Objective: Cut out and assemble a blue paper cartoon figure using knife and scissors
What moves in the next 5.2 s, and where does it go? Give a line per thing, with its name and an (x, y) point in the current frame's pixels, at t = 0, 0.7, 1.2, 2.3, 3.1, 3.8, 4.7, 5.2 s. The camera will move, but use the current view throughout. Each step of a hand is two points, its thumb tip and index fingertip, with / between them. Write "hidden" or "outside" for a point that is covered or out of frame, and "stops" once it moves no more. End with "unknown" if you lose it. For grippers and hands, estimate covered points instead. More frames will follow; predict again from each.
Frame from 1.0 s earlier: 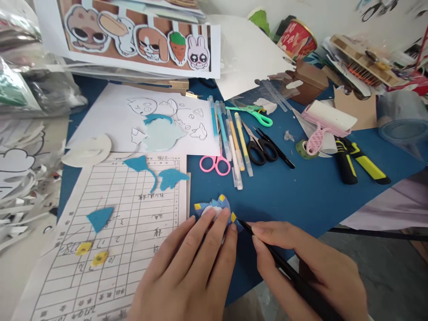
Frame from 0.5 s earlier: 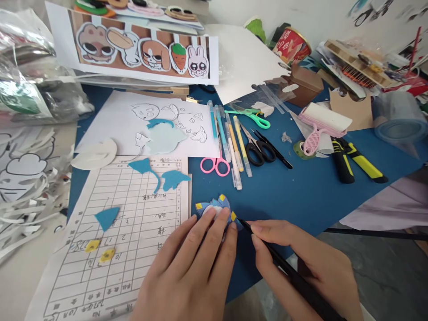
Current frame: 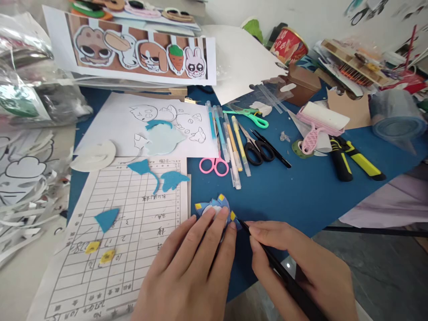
black pen-style craft knife: (288, 280) (282, 284) (281, 284) (275, 284) (274, 283) (274, 285) (327, 253) (324, 252)
right hand: (263, 239)/(252, 244) (257, 243)/(248, 243) (257, 244)/(249, 243) (255, 246)/(246, 244) (258, 246)/(245, 244) (256, 247)/(244, 248) (263, 228)/(263, 235) (262, 228)/(260, 231)

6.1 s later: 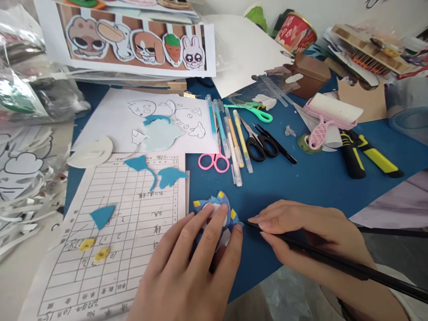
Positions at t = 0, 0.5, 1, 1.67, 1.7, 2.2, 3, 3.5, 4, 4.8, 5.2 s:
black pen-style craft knife: (336, 262) (336, 263) (338, 262) (335, 268) (335, 268) (334, 270) (330, 272) (330, 272) (327, 273) (325, 278) (335, 269)
right hand: (268, 227)/(263, 235) (268, 227)/(265, 237) (268, 226)/(267, 236) (272, 226)/(272, 242) (272, 227)/(272, 242) (271, 226)/(269, 241) (271, 230)/(270, 242) (271, 231)/(270, 244) (273, 231)/(274, 247) (276, 232)/(275, 251) (280, 227)/(281, 239)

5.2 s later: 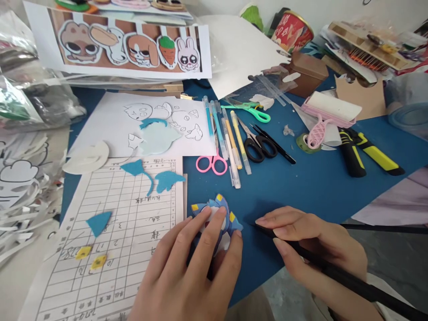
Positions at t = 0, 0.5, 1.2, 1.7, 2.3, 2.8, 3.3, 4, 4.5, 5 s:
black pen-style craft knife: (334, 273) (344, 293) (329, 298) (311, 292) (321, 284) (316, 282) (314, 291) (342, 292) (348, 284) (352, 287)
blue paper cartoon figure with yellow tips: (214, 226) (213, 225) (212, 225) (213, 225) (213, 224) (213, 224) (212, 225) (213, 228) (214, 237) (214, 229)
left hand: (224, 262)/(237, 235) (230, 264)/(240, 236) (220, 264)/(238, 232) (221, 266)/(238, 232) (221, 269)/(239, 233) (214, 267)/(239, 233) (215, 262)/(240, 234) (215, 258)/(232, 246) (207, 240)/(211, 207) (210, 228)/(217, 205)
right hand: (279, 229)/(279, 243) (275, 234)/(275, 253) (272, 237)/(270, 258) (269, 242)/(264, 260) (276, 235)/(272, 251) (272, 238)/(268, 253) (272, 240)/(265, 258) (281, 239)/(285, 257) (292, 230)/(296, 245) (292, 236)/(301, 249)

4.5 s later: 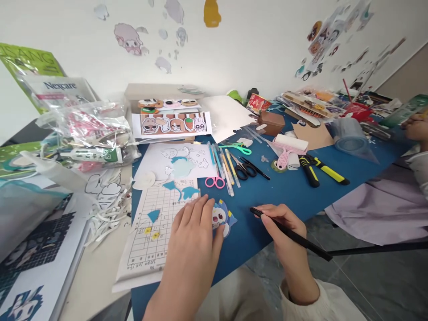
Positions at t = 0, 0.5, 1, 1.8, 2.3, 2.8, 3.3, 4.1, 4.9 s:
black pen-style craft knife: (290, 234) (293, 237) (293, 237) (282, 228) (247, 219) (262, 213) (281, 214) (262, 229) (278, 212)
blue paper cartoon figure with yellow tips: (219, 218) (219, 219) (221, 219) (219, 219) (216, 221) (222, 222) (220, 224) (221, 214) (214, 208)
left hand: (215, 220)/(216, 203) (217, 219)/(219, 203) (217, 219)/(221, 208) (216, 239)/(221, 238) (211, 241)/(213, 225) (215, 218)/(219, 224) (215, 221)/(213, 230) (199, 231)/(200, 227) (217, 229)/(223, 218)
right hand: (262, 212)/(263, 218) (264, 217)/(266, 220) (262, 217)/(264, 220) (253, 204)/(242, 207) (223, 203)/(221, 206) (232, 203)/(236, 203) (255, 200)/(255, 198) (229, 206)/(237, 207) (260, 186)/(242, 192)

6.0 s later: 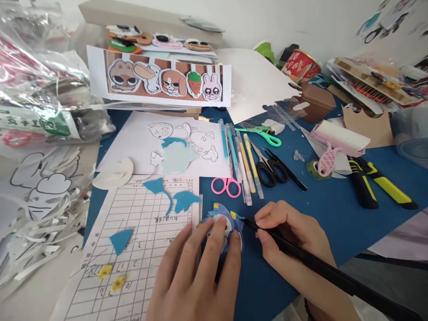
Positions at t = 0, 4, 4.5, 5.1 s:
black pen-style craft knife: (331, 275) (312, 267) (301, 264) (304, 272)
right hand: (264, 226)/(268, 234) (257, 224)/(261, 234) (255, 225)/(259, 233) (258, 226)/(261, 241)

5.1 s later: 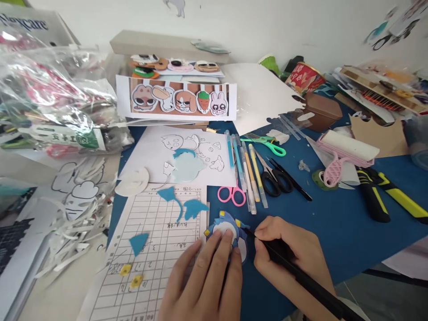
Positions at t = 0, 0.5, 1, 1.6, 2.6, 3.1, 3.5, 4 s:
black pen-style craft knife: (304, 281) (313, 292) (311, 310) (316, 304) (317, 298) (305, 298) (301, 294) (291, 294)
blue paper cartoon figure with yellow tips: (227, 235) (228, 247) (228, 242) (229, 239) stops
left hand: (230, 270)/(240, 250) (220, 316)/(237, 265) (222, 265)/(242, 247) (224, 262)/(240, 243) (224, 268)/(241, 245) (226, 264)/(242, 244) (224, 268)/(240, 247) (225, 264)/(241, 243)
right hand: (261, 235)/(263, 249) (259, 239)/(265, 257) (260, 241)/(261, 261) (263, 237)/(263, 252) (260, 234)/(263, 250) (261, 237)/(261, 251) (262, 237)/(260, 250) (257, 240)/(256, 255)

